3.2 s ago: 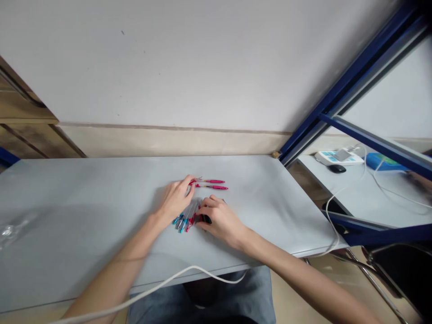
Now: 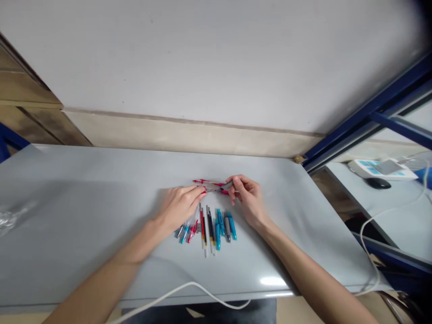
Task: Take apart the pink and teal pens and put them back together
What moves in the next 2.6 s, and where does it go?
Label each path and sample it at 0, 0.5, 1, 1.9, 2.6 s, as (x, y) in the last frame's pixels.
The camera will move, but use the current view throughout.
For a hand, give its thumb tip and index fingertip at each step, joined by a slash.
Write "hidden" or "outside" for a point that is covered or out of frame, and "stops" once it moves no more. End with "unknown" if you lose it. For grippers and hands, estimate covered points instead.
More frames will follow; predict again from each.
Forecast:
gray pen grip section: (227, 185) (221, 187) (216, 194) (224, 194) (222, 196)
left hand: (203, 193)/(205, 195) (202, 193)/(204, 194) (195, 199)/(216, 176) (207, 197)/(209, 192) (204, 192)/(205, 193)
right hand: (234, 177)/(228, 184) (231, 180)/(222, 184) (228, 195)/(215, 197) (219, 196)/(217, 192) (215, 199)/(218, 202)

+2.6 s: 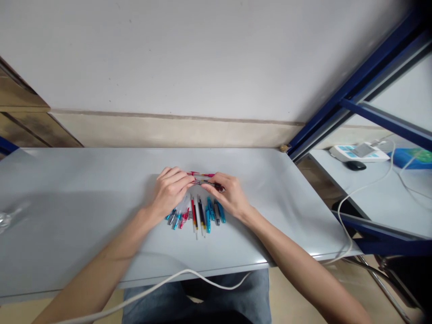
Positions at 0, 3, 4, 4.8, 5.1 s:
right hand: (203, 185)/(207, 190) (212, 183)/(210, 189) (199, 206)/(203, 206) (201, 194)/(206, 199) (199, 194)/(204, 197)

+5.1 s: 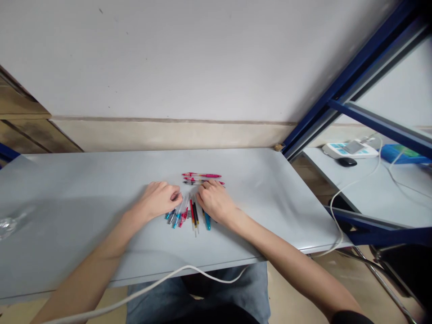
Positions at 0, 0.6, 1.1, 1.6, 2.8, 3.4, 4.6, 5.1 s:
clear pen barrel with teal end: (169, 213) (168, 200) (173, 183) (177, 184) (176, 183) (176, 185) stops
black ink refill: (202, 212) (203, 199) (205, 175) (200, 173) (186, 178) (188, 179) (187, 183) (186, 184)
left hand: (178, 194)/(170, 202) (177, 189)/(169, 195) (183, 185)/(184, 183) (185, 186)/(187, 184) (185, 182)/(187, 182) (186, 184)/(188, 183) (185, 185)/(186, 189) (187, 187)/(189, 188)
right hand: (197, 193)/(202, 197) (199, 185)/(205, 194) (208, 167)/(206, 175) (210, 166)/(207, 172) (188, 221)/(188, 210) (187, 216)/(187, 211) (200, 182)/(202, 182) (197, 185)/(200, 186)

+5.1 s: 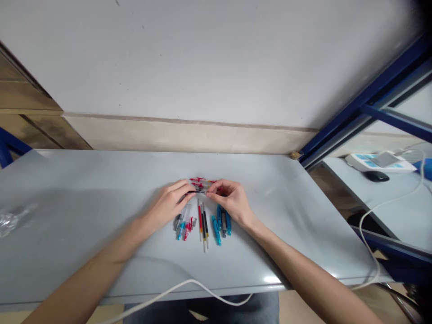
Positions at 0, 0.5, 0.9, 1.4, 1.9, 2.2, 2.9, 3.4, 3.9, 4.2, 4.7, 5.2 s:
clear pen barrel with teal end: (185, 195) hidden hidden hidden hidden hidden (192, 192) (204, 187) (195, 188) (198, 188) stops
teal pen grip section: (229, 224) (229, 224) (229, 225) (236, 180) (211, 185) (208, 188) (211, 187) (217, 184) (211, 188) (213, 187) (211, 187) (215, 185)
left hand: (195, 194)/(197, 195) (203, 199)/(201, 201) (196, 195)/(200, 193) (199, 197)/(202, 197) (197, 195)/(201, 197) (195, 194)/(198, 197) (198, 195)/(204, 187) (198, 188)/(216, 175) (200, 190)/(200, 187) (201, 192)/(204, 188) (202, 191)/(203, 187) (198, 188)/(200, 187)
right hand: (206, 193)/(209, 194) (202, 196)/(201, 194) (222, 219)/(222, 198) (245, 174)/(229, 184) (218, 174)/(210, 184) (214, 177)/(207, 186) (207, 190)/(203, 188) (214, 186)/(211, 182) (210, 189)/(204, 185) (210, 188)/(206, 185) (211, 183)/(209, 186) (211, 182)/(212, 184)

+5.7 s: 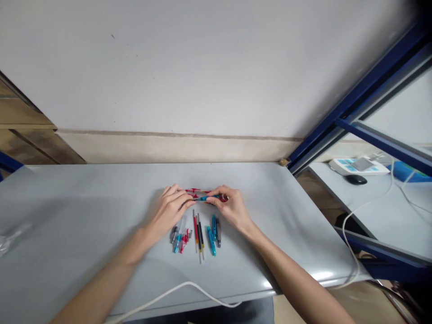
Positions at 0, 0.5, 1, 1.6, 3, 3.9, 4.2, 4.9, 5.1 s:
teal pen grip section: (210, 198) (211, 205) (213, 205) hidden hidden (216, 206) stops
clear pen barrel with gray end: (174, 232) (174, 232) (174, 232) (174, 232) (177, 210) hidden hidden (180, 204) (179, 204)
black ink refill: (200, 235) (200, 235) (200, 235) (200, 235) hidden (212, 205) (207, 204) (202, 191) (202, 191)
left hand: (195, 202)/(194, 202) (199, 203)/(201, 201) (182, 201)/(180, 209) (176, 208)/(168, 214) (180, 208)/(182, 209) (190, 207)/(194, 203) (187, 204)/(192, 202) (188, 204)/(189, 202) (188, 203)/(188, 201)
right hand: (207, 196)/(206, 197) (204, 206)/(202, 204) (208, 206)/(208, 204) (196, 221)/(203, 226) (193, 211)/(196, 212) (205, 192)/(207, 201) (204, 190)/(205, 197) (211, 183)/(210, 187) (212, 184)/(211, 187)

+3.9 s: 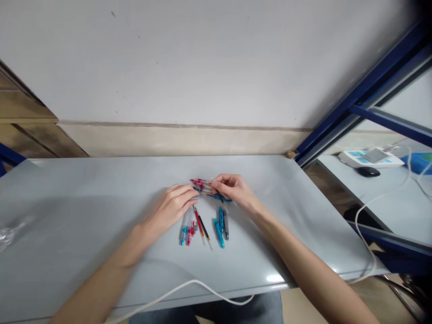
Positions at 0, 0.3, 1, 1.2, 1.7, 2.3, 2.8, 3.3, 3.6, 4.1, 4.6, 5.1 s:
clear pen barrel with gray end: hidden hidden (187, 194) (186, 194) (184, 196) (174, 194) (188, 197) (186, 197) (183, 194) (165, 200) (161, 201) (169, 187)
black ink refill: (220, 195) (215, 193) (210, 181) (210, 180) (198, 191) (163, 165) (180, 174) (179, 175) (180, 176) (159, 172) (167, 173) (174, 172)
left hand: (197, 199)/(201, 195) (193, 196)/(198, 194) (194, 196)/(195, 194) (194, 195)/(195, 193) (194, 195)/(197, 193) (170, 171)/(172, 180) (184, 182)/(184, 190) (185, 185)/(180, 193) (183, 183)/(187, 178) (167, 168)/(170, 182) (175, 173)/(178, 172) (181, 176)/(179, 180)
right hand: (213, 182)/(214, 192) (212, 181)/(212, 189) (219, 173)/(218, 178) (220, 174)/(218, 178) (205, 192)/(206, 198) (193, 213)/(191, 193) (192, 216)/(188, 218) (189, 228)/(182, 217) (188, 232)/(180, 215) (195, 217)/(194, 219) (192, 236)/(198, 227) (195, 231)/(196, 226)

